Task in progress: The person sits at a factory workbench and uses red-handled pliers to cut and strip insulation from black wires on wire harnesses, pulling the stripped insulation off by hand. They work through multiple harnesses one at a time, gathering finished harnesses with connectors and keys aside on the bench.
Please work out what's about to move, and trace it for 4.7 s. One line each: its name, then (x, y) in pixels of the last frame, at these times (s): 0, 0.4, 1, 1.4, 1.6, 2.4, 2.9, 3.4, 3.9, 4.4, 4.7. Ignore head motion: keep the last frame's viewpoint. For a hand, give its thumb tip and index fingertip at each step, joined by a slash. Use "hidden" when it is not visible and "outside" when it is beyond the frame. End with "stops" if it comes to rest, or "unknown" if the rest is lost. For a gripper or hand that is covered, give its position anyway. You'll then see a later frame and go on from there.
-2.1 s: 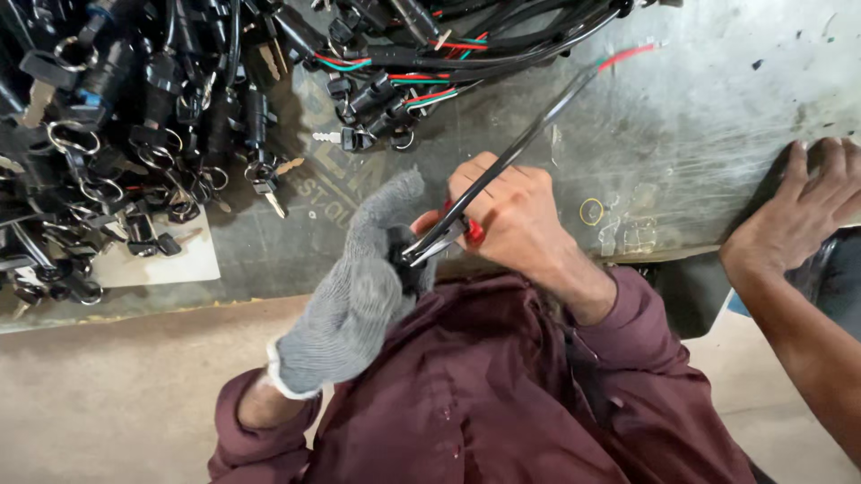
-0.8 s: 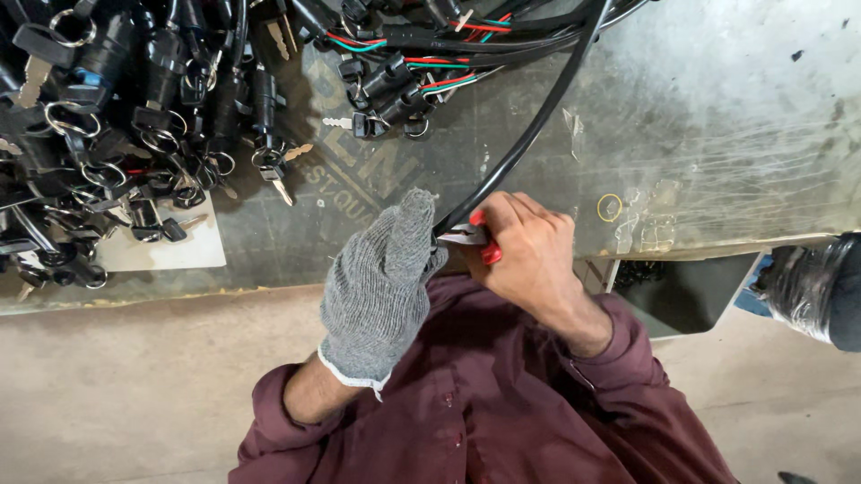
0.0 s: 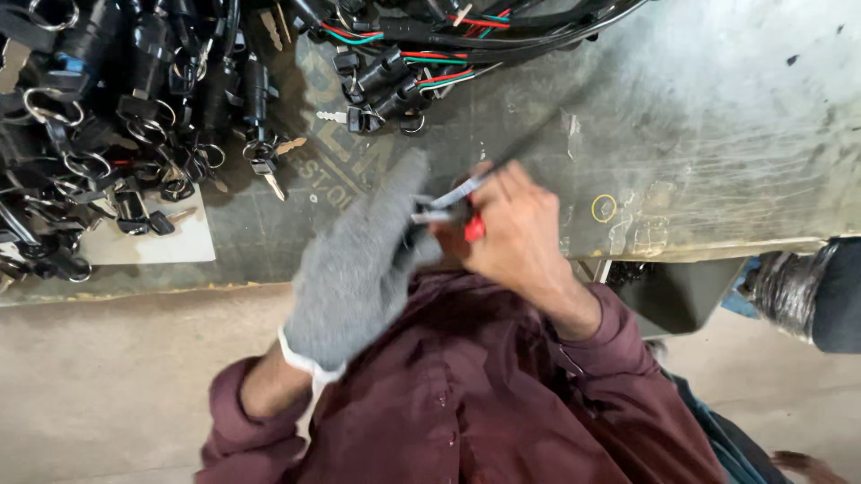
red-handled pliers: (464, 219) (526, 139) stops
black key-switch wire harness: (424, 56) (424, 56) (513, 211) (425, 264) (417, 297) (484, 333) (546, 265) (358, 212) (393, 275) (347, 239) (373, 176)
left hand: (425, 266)/(413, 201) (212, 178)/(94, 104) (487, 278)/(497, 240) (433, 220)/(455, 217) (439, 211)/(458, 202) (511, 395)/(516, 328) (469, 302)/(482, 294) (429, 221)/(417, 186) (436, 262)/(422, 234) (421, 262)/(423, 218) (428, 268)/(421, 243)
right hand: (437, 219)/(472, 185) (470, 78)/(474, 28) (530, 200)/(567, 179) (428, 325)/(430, 324) (472, 359)/(447, 340) (591, 439)/(486, 319) outside (445, 219)/(456, 177) (447, 230)/(469, 174) (475, 250)/(514, 217) (407, 269)/(417, 247)

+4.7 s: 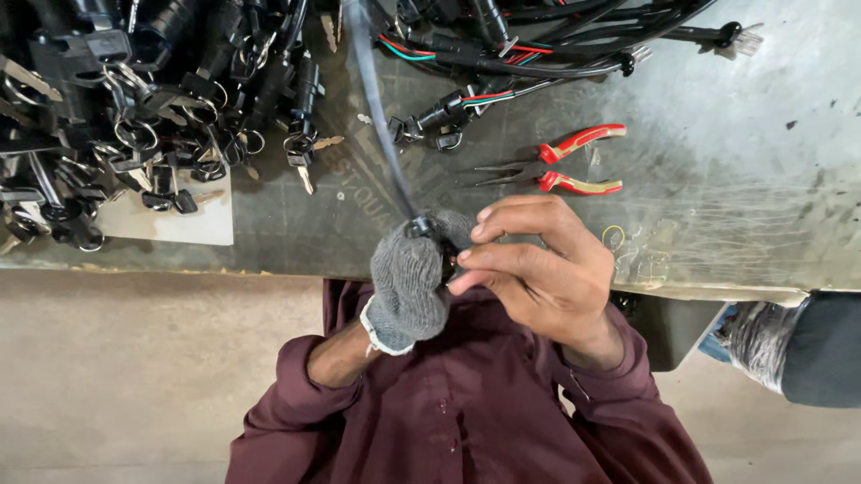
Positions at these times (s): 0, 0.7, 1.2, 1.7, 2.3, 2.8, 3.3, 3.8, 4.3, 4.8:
red-handled pliers: (549, 168) (550, 167) (553, 240) (555, 221) (572, 242) (535, 261) (559, 230) (541, 243) (541, 246) (619, 146)
black key-switch wire harness: (401, 188) (392, 166) (400, 194) (409, 196) (433, 201) (401, 304) (408, 317) (432, 321) (421, 317) (363, 273)
left hand: (443, 282)/(442, 256) (418, 224)/(435, 205) (431, 244)/(449, 214) (427, 233)/(450, 218) (468, 299)/(484, 247) (458, 259)/(458, 214) (466, 257)/(472, 210) (464, 241)/(471, 198) (469, 251)/(480, 212) (444, 264)/(435, 245)
right hand: (446, 275)/(463, 254) (517, 212)/(566, 146) (540, 220)/(539, 199) (552, 186)/(547, 162) (527, 212)/(608, 226) (515, 243)/(554, 257) (535, 196)/(583, 193) (512, 218)/(574, 244) (518, 226)/(569, 247) (476, 250)/(531, 169)

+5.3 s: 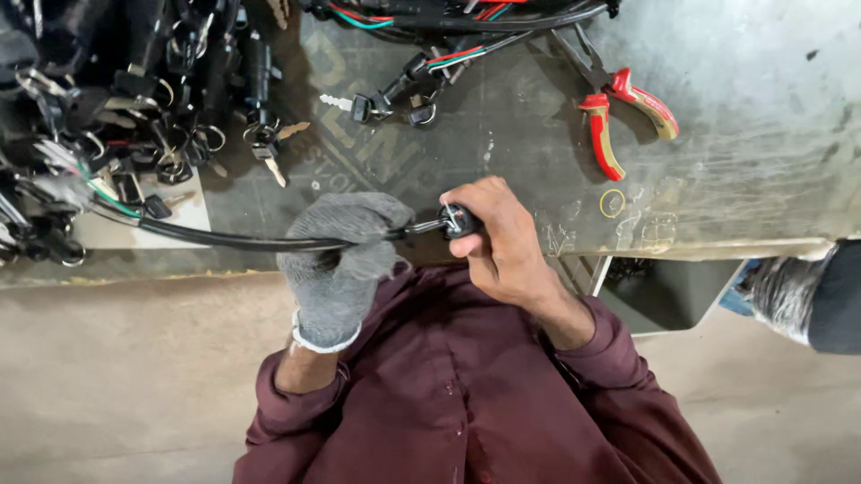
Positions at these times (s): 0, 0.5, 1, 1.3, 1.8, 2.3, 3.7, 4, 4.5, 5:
red-handled pliers: (609, 95) (609, 95) (609, 95) (609, 95) (609, 95) (609, 95) (537, 227) (487, 228) (476, 218) (492, 240)
black key-switch wire harness: (357, 241) (366, 258) (370, 225) (368, 235) (384, 198) (379, 202) (492, 190) (507, 205) (463, 173) (494, 191)
left hand: (393, 247)/(376, 229) (444, 253)/(423, 226) (449, 236)/(438, 207) (447, 240)/(427, 208) (444, 249)/(434, 202) (448, 257)/(447, 230) (447, 250)/(466, 237) (434, 273)/(436, 233) (450, 254)/(419, 179) (440, 255)/(421, 207)
right hand: (448, 230)/(457, 196) (461, 245)/(451, 204) (465, 223)/(458, 188) (452, 233)/(452, 197) (457, 230)/(445, 203) (428, 244)/(430, 228) (490, 235)/(501, 230) (441, 224)/(478, 206) (456, 231)/(472, 190) (474, 242)/(498, 214)

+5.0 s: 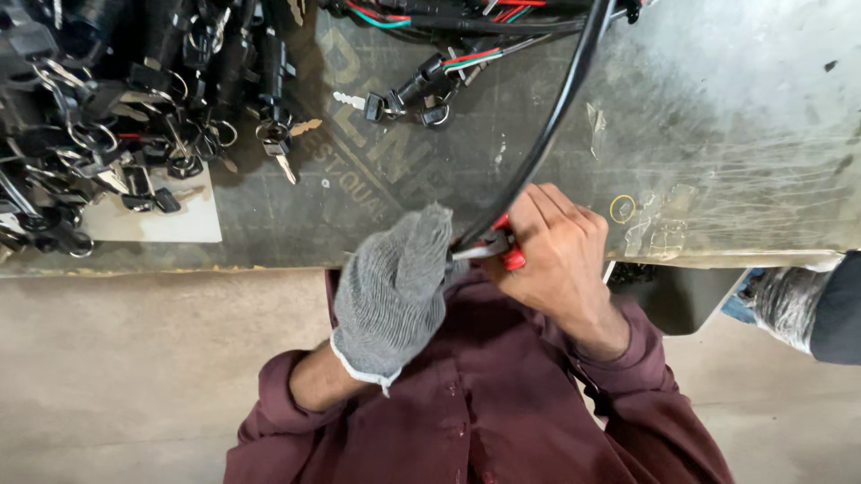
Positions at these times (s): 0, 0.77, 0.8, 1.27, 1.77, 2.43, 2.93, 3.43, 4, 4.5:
red-handled pliers: (503, 243) (495, 229) (496, 228) (492, 234) (563, 131) stops
black key-switch wire harness: (509, 195) (510, 172) (513, 171) (497, 187) hidden hidden hidden hidden hidden hidden
black key-switch wire harness: (468, 59) (468, 59) (468, 59) (468, 59) (468, 59) (472, 198) (458, 254) (348, 254) (491, 300) (427, 179)
left hand: (451, 257)/(436, 209) (453, 257)/(442, 181) (461, 264)/(440, 180) (455, 265)/(447, 183) (331, 131)/outside (484, 316)/(508, 291) (449, 224)/(456, 204) (386, 271)/(375, 230) (550, 327)/(535, 289) (409, 237)/(453, 221)
right hand: (484, 244)/(510, 218) (462, 221)/(489, 207) (456, 209)/(494, 204) (470, 223)/(486, 205) (511, 103)/(527, 52) (556, 166)/(543, 172) (524, 318)/(476, 307) (429, 289)/(449, 247) outside/(666, 409) (508, 226)/(427, 155)

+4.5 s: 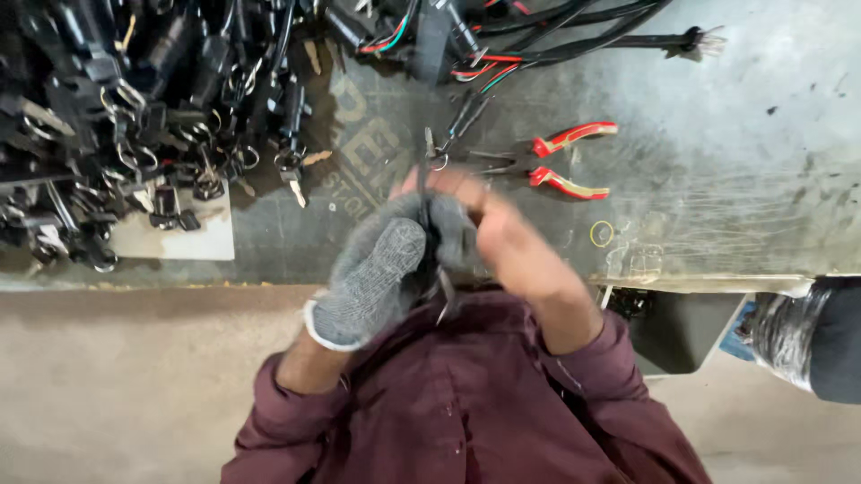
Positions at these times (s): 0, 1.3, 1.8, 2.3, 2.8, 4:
red-handled pliers: (542, 161) (542, 161) (542, 161) (542, 161) (517, 235) (477, 253)
black key-switch wire harness: (424, 202) (392, 209) (389, 225) (395, 165) (485, 191) (485, 209)
left hand: (406, 242)/(445, 232) (461, 259)/(465, 222) (449, 278)/(448, 267) (403, 210)/(417, 187) (415, 259)/(445, 228) (434, 273)/(416, 218)
right hand: (488, 226)/(423, 174) (460, 250)/(464, 247) (444, 287)/(413, 262) (486, 205)/(569, 132) (472, 265)/(465, 242) (461, 255)/(478, 233)

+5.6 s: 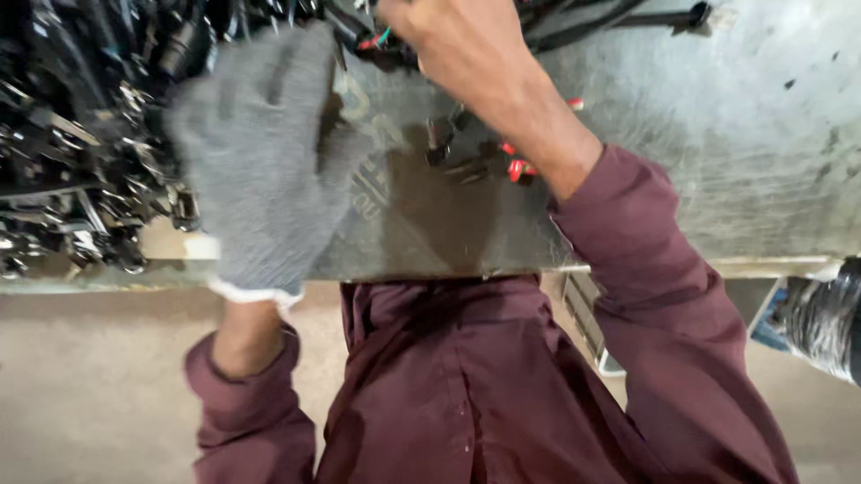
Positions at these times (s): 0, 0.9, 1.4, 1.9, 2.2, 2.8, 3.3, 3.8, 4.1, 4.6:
black key-switch wire harness: hidden (409, 377) (458, 227) (556, 318) (405, 181) (371, 255) (375, 230) (476, 149) (424, 169) (384, 190)
left hand: (357, 147)/(301, 53) (430, 252)/(426, 223) (419, 301)/(427, 271) (522, 345)/(534, 313) (417, 229)/(444, 207) (448, 255)/(429, 227) (462, 241)/(439, 219) (476, 245)/(445, 187) (470, 251)/(474, 201) (473, 267)/(471, 245)

